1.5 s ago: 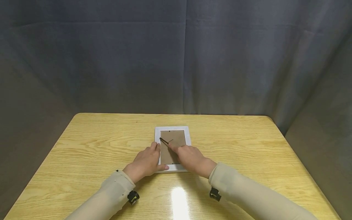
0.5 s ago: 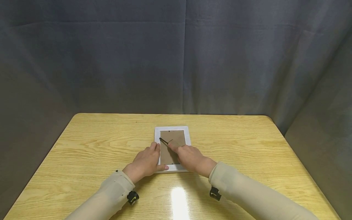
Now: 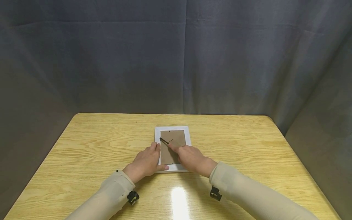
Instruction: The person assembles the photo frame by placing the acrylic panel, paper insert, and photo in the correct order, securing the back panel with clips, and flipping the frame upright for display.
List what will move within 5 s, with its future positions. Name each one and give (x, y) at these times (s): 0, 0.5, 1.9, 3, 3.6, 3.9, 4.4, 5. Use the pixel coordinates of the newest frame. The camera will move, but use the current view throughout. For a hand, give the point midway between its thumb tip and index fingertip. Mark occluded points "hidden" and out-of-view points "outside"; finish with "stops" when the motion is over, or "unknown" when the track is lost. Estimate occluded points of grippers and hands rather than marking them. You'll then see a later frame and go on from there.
black and yellow screwdriver: (175, 149) (176, 149) (178, 148) (186, 146) (197, 147) (202, 149) (208, 152) (210, 152)
right hand: (175, 148) (175, 148) (177, 146) (188, 148) (198, 149) (202, 152) (208, 155) (209, 155)

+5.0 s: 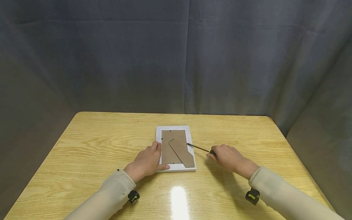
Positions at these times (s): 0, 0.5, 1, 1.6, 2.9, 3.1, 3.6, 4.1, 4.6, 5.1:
black and yellow screwdriver: (211, 152) (210, 152) (210, 153) (209, 155) (207, 156) (206, 155) (207, 155) (207, 156) (205, 153) (203, 155)

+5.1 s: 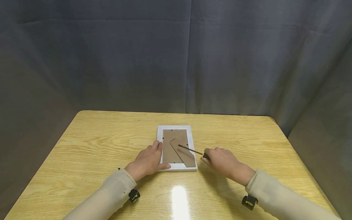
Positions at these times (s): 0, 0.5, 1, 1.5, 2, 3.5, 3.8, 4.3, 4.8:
black and yellow screwdriver: (204, 155) (202, 160) (202, 162) (203, 162) (201, 162) (201, 164) stops
right hand: (205, 157) (204, 162) (204, 163) (205, 163) (203, 164) stops

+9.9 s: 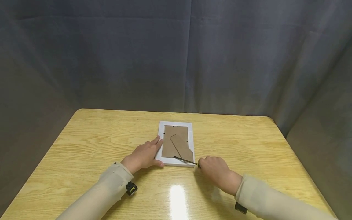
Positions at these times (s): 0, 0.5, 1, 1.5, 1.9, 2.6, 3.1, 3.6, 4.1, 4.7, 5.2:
black and yellow screwdriver: (199, 164) (199, 165) (199, 165) (198, 163) (202, 159) (207, 153) (211, 148) (215, 146) (218, 144) (223, 144) (228, 143)
right hand: (202, 163) (203, 165) (203, 164) (202, 162) (204, 161) (209, 155) (211, 151) (214, 149) (217, 147) (221, 146) (226, 145)

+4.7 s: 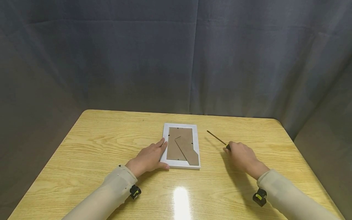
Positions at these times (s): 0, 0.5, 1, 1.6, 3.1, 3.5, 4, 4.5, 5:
black and yellow screwdriver: (228, 146) (233, 145) (236, 145) (240, 146) (243, 148) stops
right hand: (226, 149) (231, 147) (234, 147) (237, 148) (241, 150) (240, 150) (240, 150) (239, 149) (239, 144)

